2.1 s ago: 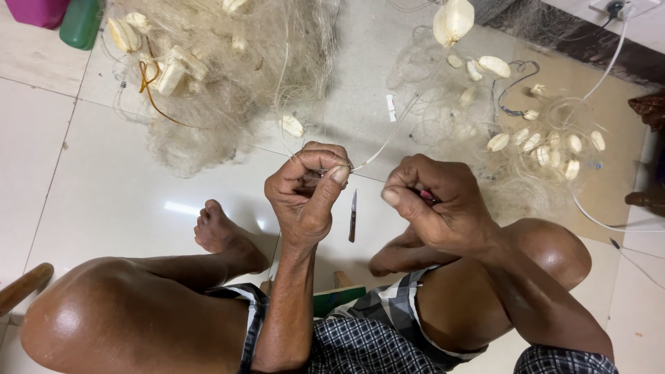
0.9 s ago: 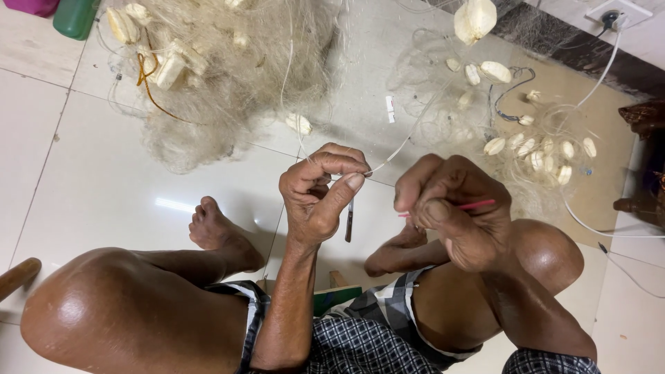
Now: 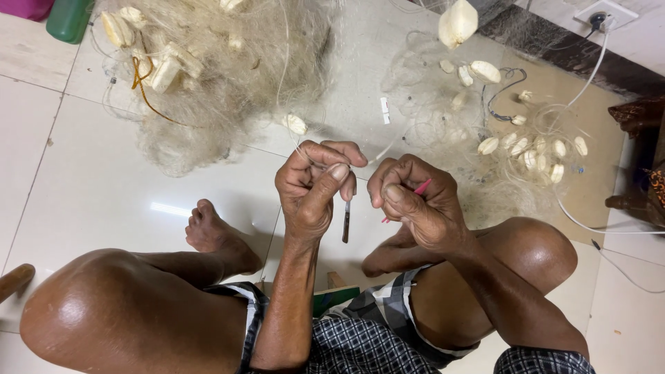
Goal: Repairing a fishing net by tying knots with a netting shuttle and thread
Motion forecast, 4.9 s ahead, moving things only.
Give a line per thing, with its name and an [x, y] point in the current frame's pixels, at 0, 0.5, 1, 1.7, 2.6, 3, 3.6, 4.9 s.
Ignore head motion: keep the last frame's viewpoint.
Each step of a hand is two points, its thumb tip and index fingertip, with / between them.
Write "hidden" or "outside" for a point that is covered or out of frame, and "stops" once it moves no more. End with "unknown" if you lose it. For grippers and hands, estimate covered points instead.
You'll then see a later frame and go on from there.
pink netting shuttle: [416, 192] [416, 190] [414, 188] [412, 190] [420, 160] [410, 150] [413, 145] [394, 163]
white fishing net line with floats: [359, 166] [365, 173] [367, 172] [365, 172] [342, 159] [335, 162] [330, 153] [348, 155]
left hand: [344, 167]/[343, 166] [360, 167]/[363, 151] [358, 168]/[358, 165] [357, 162]/[357, 166] [317, 151]/[328, 150] [304, 152]/[314, 148] [305, 150]/[309, 144] [339, 161]/[326, 153]
right hand: [389, 189]/[387, 196] [390, 189]/[387, 196] [388, 185]/[385, 191] [377, 190]/[378, 200] [386, 145]/[392, 148] [376, 136]/[368, 126] [377, 129]/[375, 126] [364, 140]/[365, 149]

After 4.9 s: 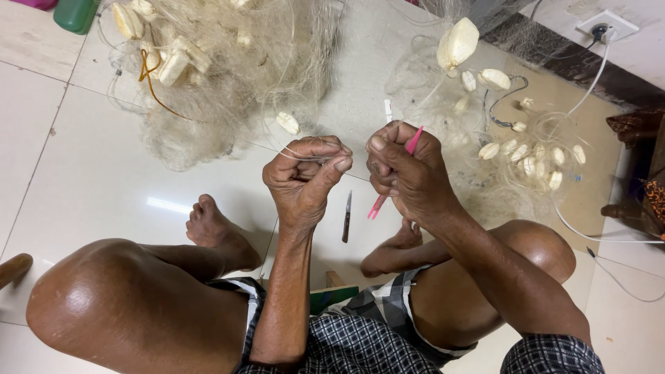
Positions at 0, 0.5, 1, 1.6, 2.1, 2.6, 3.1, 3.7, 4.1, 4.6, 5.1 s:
left hand: [347, 160]/[334, 151] [332, 154]/[320, 144] [331, 153]/[319, 143] [339, 155]/[327, 143] [336, 155]/[321, 144] [352, 159]/[339, 152] [344, 156]/[332, 145] [353, 162]/[338, 143] [359, 163]/[346, 144] [362, 162]/[352, 145] [363, 160]/[357, 148]
right hand: [372, 140]/[373, 149] [364, 164]/[359, 144] [374, 147]/[367, 136] [368, 150]/[368, 143] [369, 142]/[372, 145] [372, 138]/[375, 145] [369, 150]/[363, 145] [367, 148]/[366, 147] [369, 145]/[369, 142] stops

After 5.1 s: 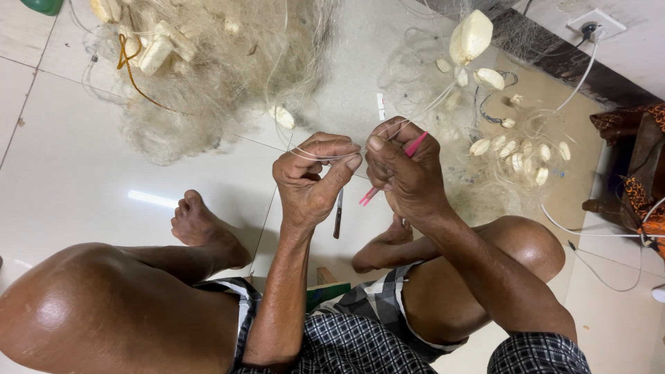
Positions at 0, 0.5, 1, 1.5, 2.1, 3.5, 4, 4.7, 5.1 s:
pink netting shuttle: [402, 160] [398, 161] [478, 137] [473, 110] [436, 115] [401, 137] [402, 136] [382, 152] [365, 162]
white fishing net line with floats: [362, 152] [355, 151] [325, 142] [334, 149] [338, 157] [350, 167] [350, 167] [326, 159] [343, 154]
left hand: [362, 159]/[356, 145] [349, 154]/[347, 148] [319, 141]/[319, 143] [322, 146]/[318, 150] [329, 155]/[326, 157] [342, 163]/[342, 162] [340, 165]/[341, 166] [340, 167]/[339, 160] [338, 156]/[338, 155]
right hand: [371, 140]/[370, 141] [365, 144]/[365, 146] [486, 122]/[454, 113] [448, 107]/[404, 103] [398, 131]/[384, 145] [354, 165]/[379, 147] [362, 153]/[385, 145] [343, 184]/[337, 169] [315, 199]/[333, 208]

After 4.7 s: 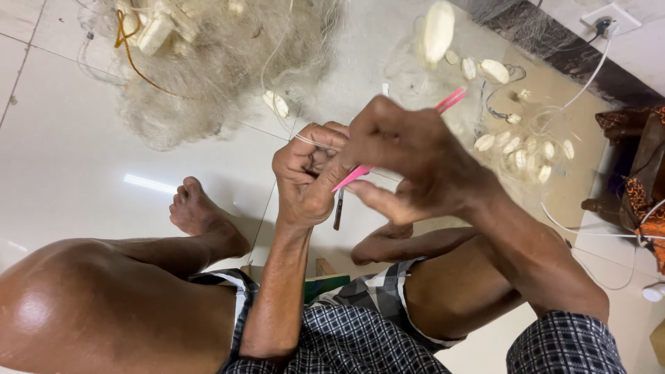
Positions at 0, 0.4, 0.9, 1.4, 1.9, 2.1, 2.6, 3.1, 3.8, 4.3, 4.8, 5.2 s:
pink netting shuttle: [395, 142] [375, 152] [521, 318] [527, 332] [529, 337] [509, 327] [613, 296] [416, 160] [433, 176] [437, 150] [432, 140] [429, 134]
white fishing net line with floats: [335, 149] [353, 144] [341, 131] [341, 128] [339, 126] [343, 130] [366, 149] [363, 148] [369, 150] [378, 153] [374, 143] [375, 144]
left hand: [349, 157]/[348, 150] [347, 146]/[347, 144] [333, 135]/[333, 133] [335, 129]/[333, 127] [331, 132]/[327, 131] [335, 133]/[331, 140] [360, 149]/[358, 150] [356, 150]/[353, 147] [365, 148]/[361, 144] [373, 153]/[360, 126] [371, 145]/[368, 128] [373, 147]/[370, 134]
right hand: [352, 174]/[347, 158] [321, 189]/[341, 199] outside/[655, 305] outside [552, 309]/[548, 311] [524, 295]/[523, 303] outside [372, 160]/[391, 105] [382, 171]/[380, 173] [384, 140]/[383, 149] [381, 131]/[382, 136] [381, 124]/[383, 131]

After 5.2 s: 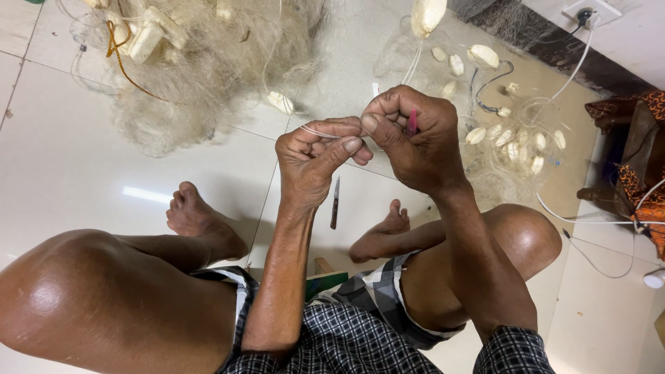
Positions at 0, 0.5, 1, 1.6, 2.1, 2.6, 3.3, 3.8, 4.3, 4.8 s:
pink netting shuttle: [412, 124] [414, 125] [455, 83] [428, 89] [455, 74] [435, 75] [405, 123] [428, 121] [449, 119] [469, 118]
white fishing net line with floats: [362, 136] [361, 136] [355, 137] [344, 142] [347, 148] [349, 149] [346, 148] [333, 146] [312, 140] [360, 154]
left hand: [360, 140]/[356, 128] [357, 138]/[355, 127] [350, 141]/[348, 138] [338, 145]/[336, 144] [345, 151]/[340, 150] [345, 152]/[342, 151] [341, 153]/[332, 147] [329, 151]/[321, 147] [302, 144]/[298, 137] [353, 158]/[346, 155]
right hand: [365, 116]/[367, 123] [367, 117]/[370, 124] [469, 89]/[420, 83] [409, 89]/[363, 84] [402, 89]/[393, 108] [388, 105]/[384, 119] [362, 143]/[373, 113] unknown

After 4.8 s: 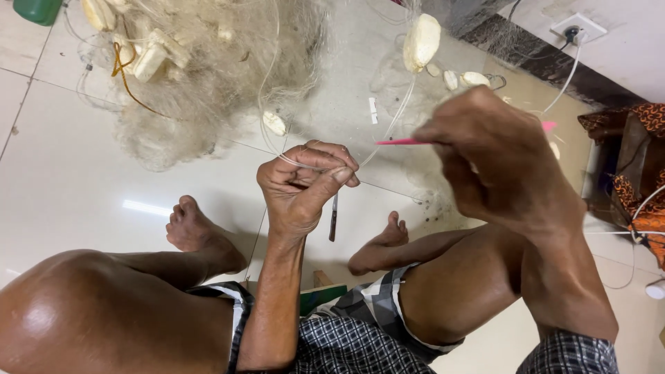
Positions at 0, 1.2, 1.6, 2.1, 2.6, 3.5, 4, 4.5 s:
pink netting shuttle: [457, 134] [561, 163] [516, 155] [430, 106] [405, 98] [301, 264] [569, 230] [607, 309]
white fishing net line with floats: [353, 169] [291, 147] [318, 162] [343, 169] [329, 168] [340, 154] [323, 149] [341, 143]
left hand: [347, 173]/[340, 171] [283, 154]/[280, 150] [316, 165]/[309, 164] [341, 171]/[332, 174] [328, 174]/[322, 172] [337, 157]/[332, 158] [322, 154]/[315, 152] [339, 142]/[332, 142]
right hand: [449, 141]/[421, 141] [554, 181]/[556, 168] [523, 171]/[513, 168] [410, 114]/[381, 128] [385, 121]/[366, 136] [268, 347]/[273, 349] [529, 248]/[530, 226] [643, 295]/outside

